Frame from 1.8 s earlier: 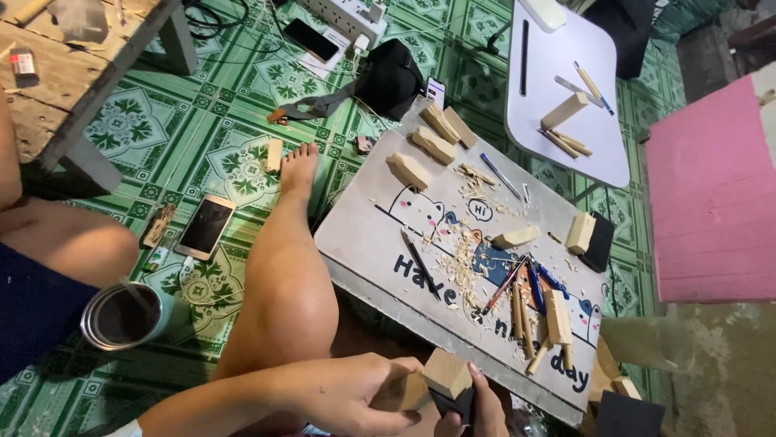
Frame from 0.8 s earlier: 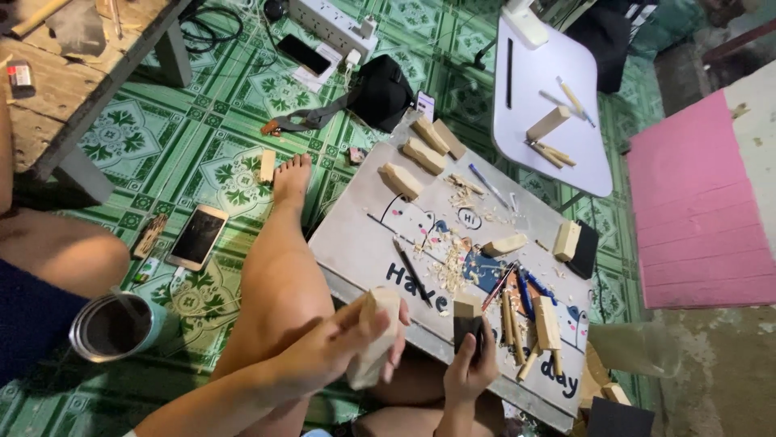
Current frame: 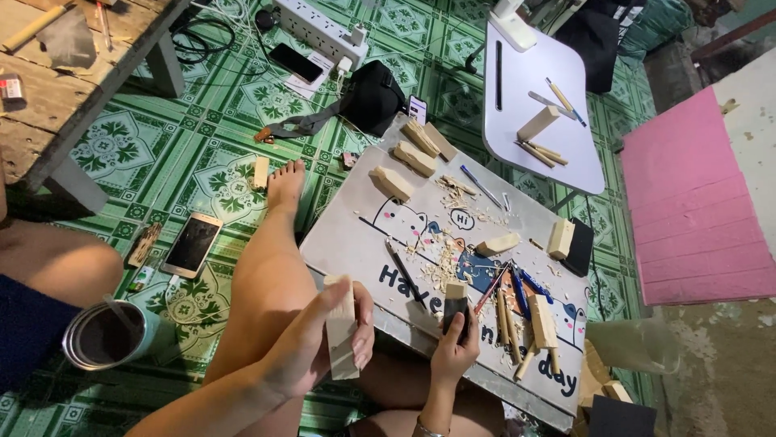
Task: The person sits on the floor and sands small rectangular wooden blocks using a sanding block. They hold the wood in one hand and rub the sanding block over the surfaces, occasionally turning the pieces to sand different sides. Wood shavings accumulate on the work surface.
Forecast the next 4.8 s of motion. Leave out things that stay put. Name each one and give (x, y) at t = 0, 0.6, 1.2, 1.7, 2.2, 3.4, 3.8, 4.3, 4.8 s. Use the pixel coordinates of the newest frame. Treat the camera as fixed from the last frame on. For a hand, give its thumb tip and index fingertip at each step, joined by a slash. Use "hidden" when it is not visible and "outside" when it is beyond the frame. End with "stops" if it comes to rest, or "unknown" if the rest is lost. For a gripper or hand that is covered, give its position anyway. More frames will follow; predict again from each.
carved pale wooden block: (342, 328) (366, 363) (392, 377) (389, 350) (409, 351) (406, 328) (398, 349) (403, 338) (399, 330)
sanding block wrapped in black sandpaper: (456, 310) (454, 309) (478, 356) (435, 405) (422, 412) (414, 370) (445, 380) (422, 385) (425, 365)
left hand: (343, 284)/(363, 319) (353, 348)/(396, 331) (386, 404)/(382, 371) (381, 416)/(372, 402) (389, 424)/(389, 400) (390, 393)/(400, 376) (378, 390)/(377, 369) (392, 401)/(381, 383) (390, 398)/(386, 384)
right hand: (458, 316)/(462, 303) (459, 319)/(461, 306) (491, 376)/(501, 344) outside/(466, 399) (437, 434)/(446, 402) (449, 407)/(440, 359) (470, 428)/(471, 378) (435, 422)/(445, 382) (433, 405)/(444, 363)

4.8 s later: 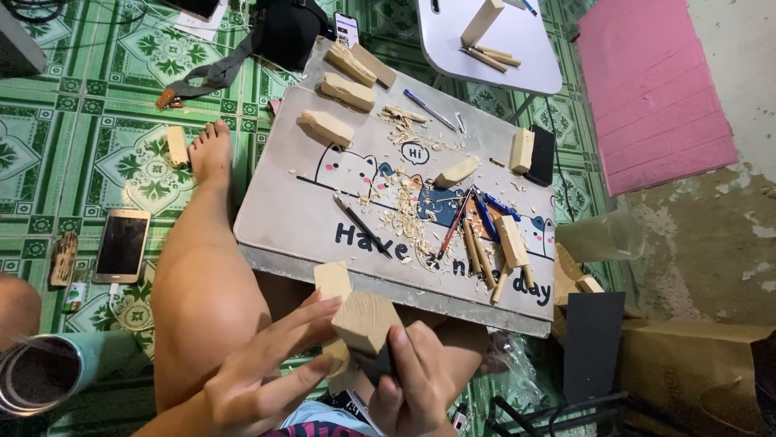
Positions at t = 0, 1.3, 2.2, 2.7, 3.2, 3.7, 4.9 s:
carved pale wooden block: (332, 303) (328, 315) (323, 368) (313, 358) (323, 334) (321, 345) (316, 347)
sanding block wrapped in black sandpaper: (370, 334) (362, 406) (458, 356) (377, 364) (339, 379) (382, 339) (433, 288)
left hand: (334, 381)/(323, 370) (315, 374)/(311, 358) (303, 365)/(350, 310) (331, 406)/(362, 322) (314, 400)/(354, 300) (337, 391)/(356, 290) (323, 384)/(349, 287)
right hand: (385, 375)/(391, 327) (394, 412)/(388, 372) (445, 355)/(470, 325) (384, 373)/(413, 340) (361, 375)/(370, 351) (393, 346)/(412, 320) (447, 312)/(430, 261)

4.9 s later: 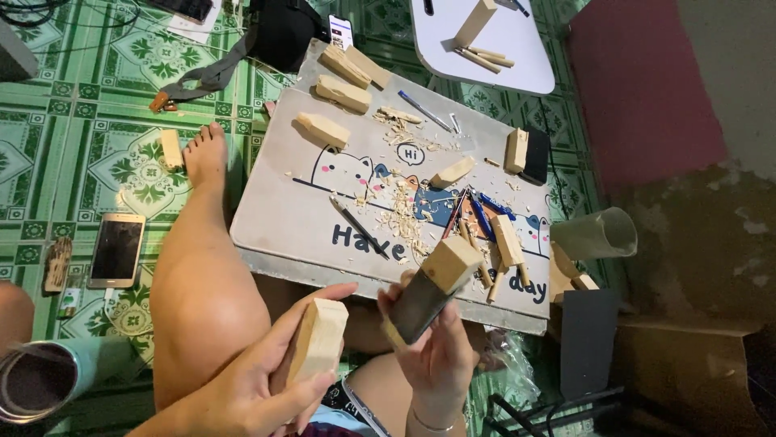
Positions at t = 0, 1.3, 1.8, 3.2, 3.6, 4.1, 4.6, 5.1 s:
carved pale wooden block: (315, 348) (296, 339) (299, 332) (303, 362) (308, 360) (311, 356) (313, 355) (319, 355)
sanding block wrapped in black sandpaper: (430, 289) (366, 351) (364, 352) (362, 348) (368, 338) (368, 328) stops
left hand: (323, 386)/(347, 289) (335, 377)/(320, 289) (334, 373)/(327, 284) (293, 323)/(313, 323) (296, 322)/(313, 324) (296, 318)/(313, 319) (306, 325)/(323, 320) (310, 327)/(326, 315)
right hand: (444, 312)/(427, 262) (418, 334)/(352, 333) (385, 358)/(346, 352) (357, 352)/(376, 357) (364, 354)/(368, 347) (363, 348)/(365, 334) (357, 352)/(364, 335) (360, 345)/(368, 325)

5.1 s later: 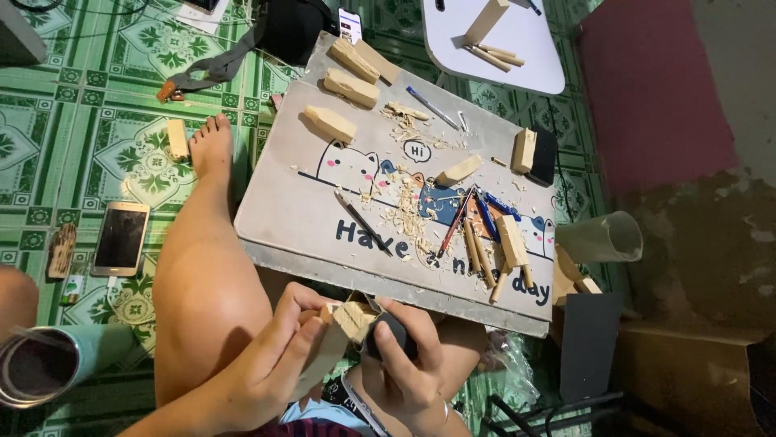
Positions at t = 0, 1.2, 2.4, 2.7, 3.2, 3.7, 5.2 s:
carved pale wooden block: (321, 352) (326, 362) (319, 375) (337, 364) (326, 355) (326, 349) (331, 344)
sanding block wrapped in black sandpaper: (371, 327) (375, 341) (410, 372) (335, 412) (376, 408) (409, 368) (347, 379)
left hand: (314, 324)/(330, 313) (317, 334)/(338, 328) (293, 350)/(326, 336) (333, 383)/(335, 341) (301, 348)/(326, 326) (304, 338)/(328, 324) (309, 345)/(339, 332)
right hand: (363, 343)/(372, 325) (365, 357)/(380, 344) (404, 390)/(436, 384) (359, 392)/(357, 370) (393, 412)/(394, 362) (388, 373)/(421, 376) (352, 384)/(354, 401)

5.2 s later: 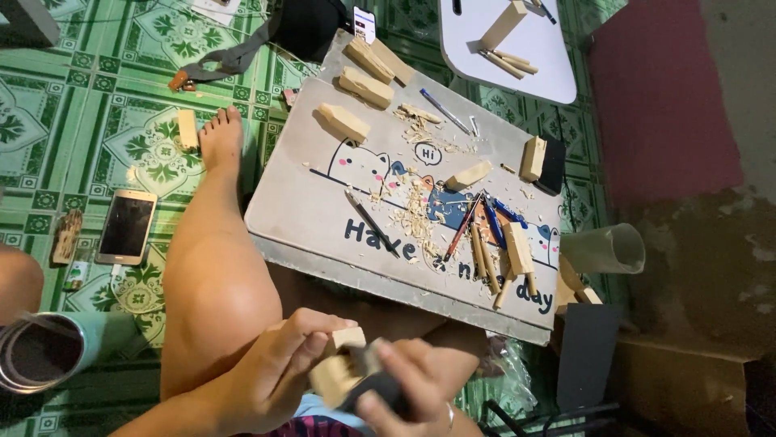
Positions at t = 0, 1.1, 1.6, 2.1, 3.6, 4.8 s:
carved pale wooden block: (342, 345) (331, 360) (330, 375) (352, 370) (307, 319) (321, 373)
sanding block wrapped in black sandpaper: (355, 380) (390, 346) (405, 341) (415, 320) (477, 316) (511, 349)
left hand: (321, 345)/(349, 333) (328, 325)/(349, 336) (342, 331)/(351, 341) (348, 348)/(355, 344) (285, 295)/(316, 257) (302, 394)/(343, 344)
right hand: (359, 386)/(363, 402) (390, 361)/(404, 365) (396, 355)/(418, 349) (409, 339)/(428, 328) (472, 344)/(498, 300) (501, 375)/(554, 353)

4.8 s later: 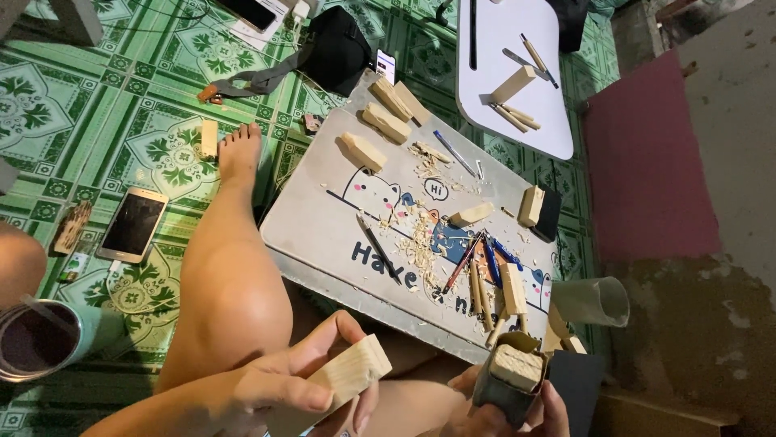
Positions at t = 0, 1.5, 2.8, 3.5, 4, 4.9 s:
carved pale wooden block: (339, 381) (350, 391) (335, 360) (287, 289) (337, 307) (322, 302)
sanding block wrapped in black sandpaper: (510, 379) (480, 380) (418, 310) (413, 259) stops
left hand: (323, 398)/(359, 356) (252, 126)/(247, 131) (332, 393)/(333, 325) (287, 268)/(309, 255) (336, 308)/(341, 266) (314, 272)/(334, 262)
right hand: (500, 404)/(550, 386) outside/(493, 383) (402, 331)/(431, 317) (405, 272)/(422, 253) (441, 285)/(439, 279) (399, 270)/(416, 258)

